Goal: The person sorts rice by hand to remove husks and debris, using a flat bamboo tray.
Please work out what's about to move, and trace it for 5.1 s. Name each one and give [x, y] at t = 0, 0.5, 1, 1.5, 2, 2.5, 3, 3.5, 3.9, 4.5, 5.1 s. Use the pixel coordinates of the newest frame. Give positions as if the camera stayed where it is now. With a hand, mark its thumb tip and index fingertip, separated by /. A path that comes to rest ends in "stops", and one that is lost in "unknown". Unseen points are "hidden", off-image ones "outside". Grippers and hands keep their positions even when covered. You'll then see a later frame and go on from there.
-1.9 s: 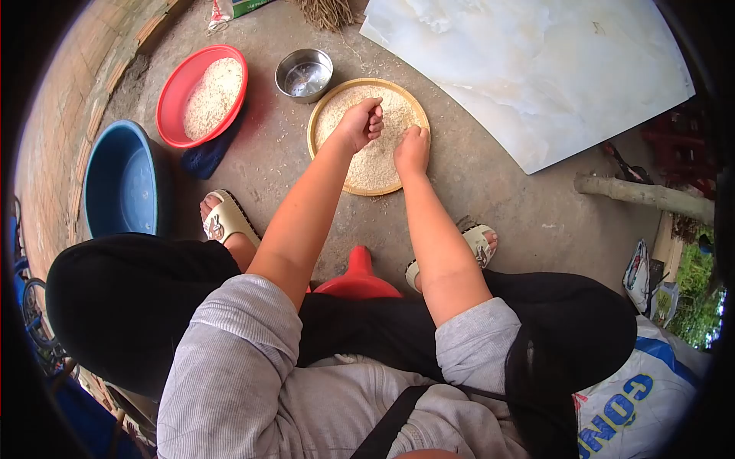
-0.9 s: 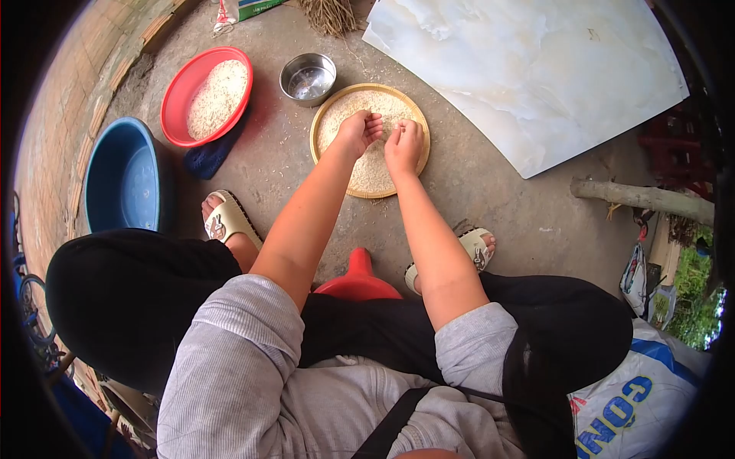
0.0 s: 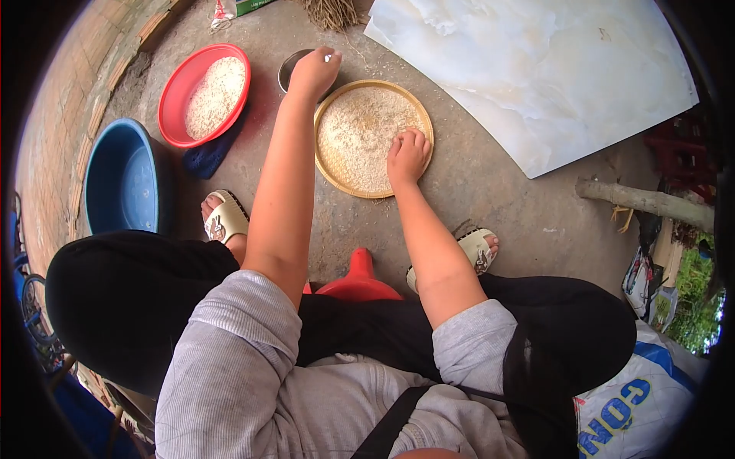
left hand: [339, 54]/[331, 53] [394, 137]/[396, 132] [384, 123]/[375, 122] [374, 98]/[385, 105] [357, 91]/[371, 95] [347, 92]/[361, 95] [344, 85]/[355, 90] [322, 78]/[334, 83] [327, 78]/[334, 83] [301, 54]/[316, 58] [282, 62]/[287, 57]
right hand: [395, 140]/[400, 134] [405, 137]/[407, 133] [406, 128]/[407, 123] [399, 112]/[398, 113] [394, 116]/[394, 109] [387, 131]/[387, 131] [370, 103]/[368, 99] [360, 116]/[360, 113] [353, 97]/[351, 93] [321, 65]/[322, 60] [373, 79]/[367, 73]

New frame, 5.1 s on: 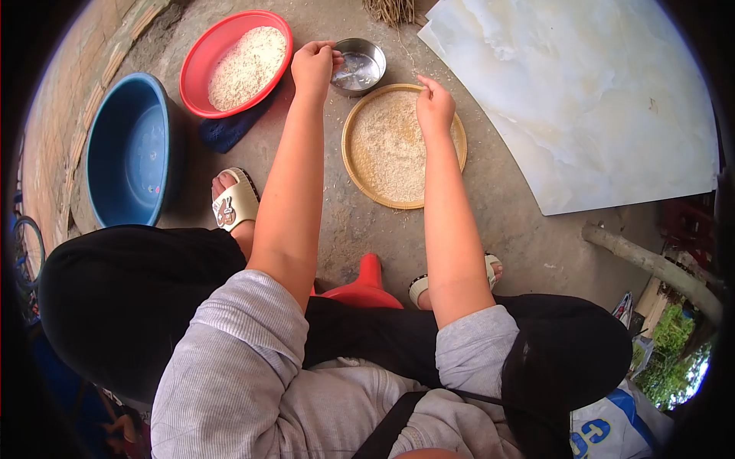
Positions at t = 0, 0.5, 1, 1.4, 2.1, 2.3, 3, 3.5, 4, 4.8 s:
round bamboo tray of rice: [404, 146] [407, 147] [462, 128] [525, 55] [525, 52] [485, 15] [512, 108] [530, 84] [532, 94] [515, 87]
left hand: [332, 47]/[337, 43] [370, 102]/[366, 97] [419, 64]/[403, 69] outside outside outside outside/[436, 3] outside outside outside
right hand: [424, 89]/[418, 80] [459, 144]/[469, 135] [525, 142]/[530, 149] [638, 96]/[618, 111] [623, 80]/[598, 85] [609, 65]/[584, 75] [601, 129]/[579, 135] [616, 112]/[600, 123] [614, 113]/[593, 117] [618, 110]/[589, 108]

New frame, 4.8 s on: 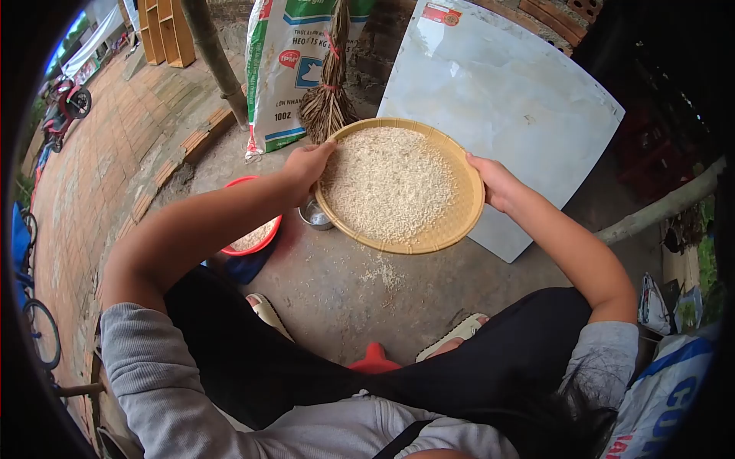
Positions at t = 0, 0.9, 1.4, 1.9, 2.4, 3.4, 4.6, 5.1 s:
round bamboo tray of rice: [399, 185] [423, 182] [398, 170] [380, 168] [407, 176] [383, 175] [396, 249] [372, 254]
left hand: [332, 139]/[336, 152] [357, 140]/[357, 155] [334, 117]/[339, 132] [321, 118]/[328, 132] [338, 140]/[339, 151] [334, 125]/[335, 139] [355, 237]/[348, 240] [333, 240]/[329, 237]
right hand: [466, 154]/[454, 167] [479, 148]/[466, 164] [470, 147]/[457, 160] [459, 148]/[447, 163] [475, 143]/[458, 156] [460, 159]/[444, 175] [440, 235]/[444, 248] [412, 241]/[417, 240]

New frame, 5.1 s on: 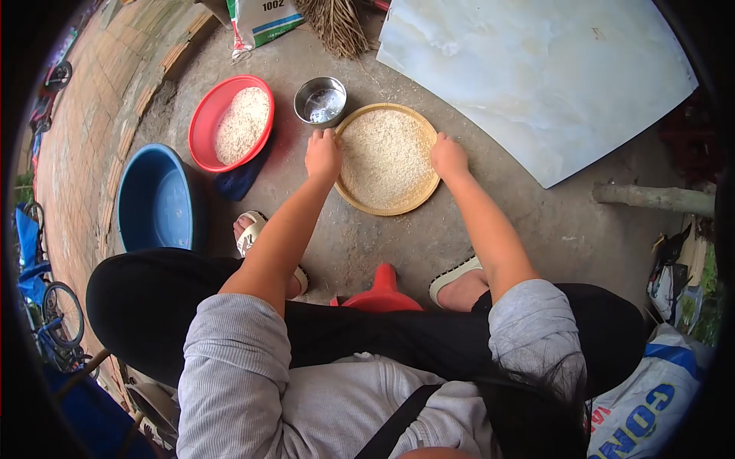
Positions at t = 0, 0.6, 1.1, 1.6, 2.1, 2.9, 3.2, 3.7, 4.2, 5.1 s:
left hand: [337, 142]/[333, 138] [353, 158]/[354, 155] [375, 123]/[375, 116] [379, 183]/[383, 176] [384, 139]/[384, 133] [385, 168]/[389, 163] [382, 178]/[384, 174] [362, 138]/[360, 132] [375, 133]/[374, 119] [352, 130]/[348, 128]
right hand: [436, 144]/[443, 145] [419, 127]/[425, 125] [394, 125]/[381, 125] [421, 137]/[410, 137] [419, 133]/[407, 133] [416, 135]/[404, 135] [414, 137]/[404, 138] [408, 142]/[398, 144] [414, 146]/[402, 147] [381, 127]/[374, 130]

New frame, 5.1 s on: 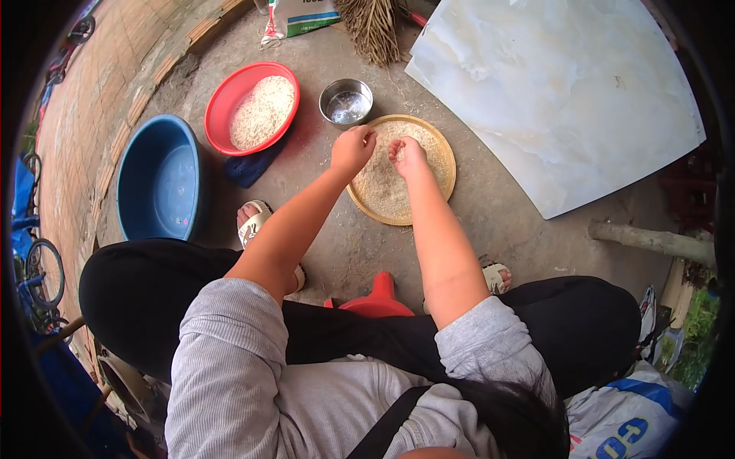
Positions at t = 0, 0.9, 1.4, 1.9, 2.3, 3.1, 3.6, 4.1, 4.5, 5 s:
left hand: [375, 136]/[371, 134] [364, 159]/[361, 158] [370, 153]/[371, 149] [399, 175]/[402, 171] [370, 121]/[376, 124] [378, 133]/[390, 141] [369, 141]/[379, 148] [376, 141]/[388, 148] [377, 141]/[389, 149] [373, 143]/[383, 150]
right hand: [402, 138]/[394, 140] [347, 87]/[348, 89] [427, 140]/[426, 137] [406, 140]/[401, 134] [392, 139]/[392, 137] [405, 147]/[407, 146] [408, 165]/[408, 160] [407, 158]/[407, 148] [390, 159]/[386, 153] [403, 162]/[401, 156]

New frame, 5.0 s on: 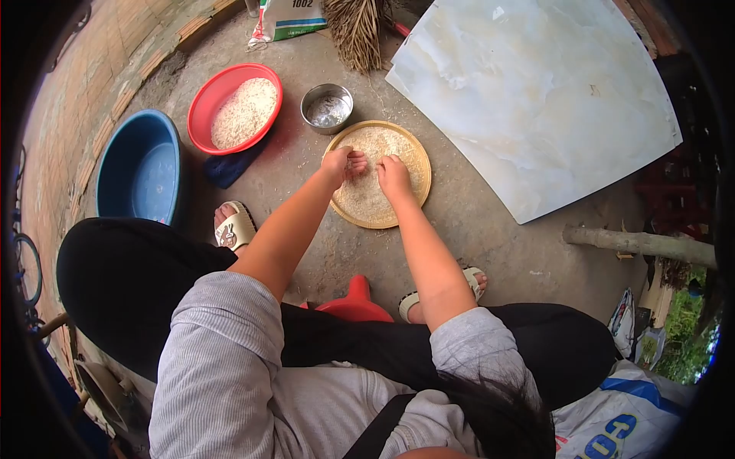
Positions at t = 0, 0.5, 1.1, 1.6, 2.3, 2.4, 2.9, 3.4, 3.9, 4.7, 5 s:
left hand: [351, 147]/[361, 154] [356, 144]/[365, 151] [355, 139]/[364, 151] [357, 147]/[366, 157] [337, 112]/[340, 120] [330, 96]/[334, 103] [342, 90]/[340, 89] [352, 175]/[356, 171] [357, 147]/[362, 138] [366, 159]/[367, 148] [394, 169]/[397, 163]
right hand: [380, 166]/[378, 160] [379, 169]/[378, 162] [396, 149]/[396, 140] [381, 154]/[381, 153] [402, 156]/[403, 152] [405, 163]/[406, 158] [403, 163]/[407, 155] [401, 160]/[404, 160] [405, 157]/[392, 161] [411, 154]/[403, 161] [408, 150]/[397, 156]

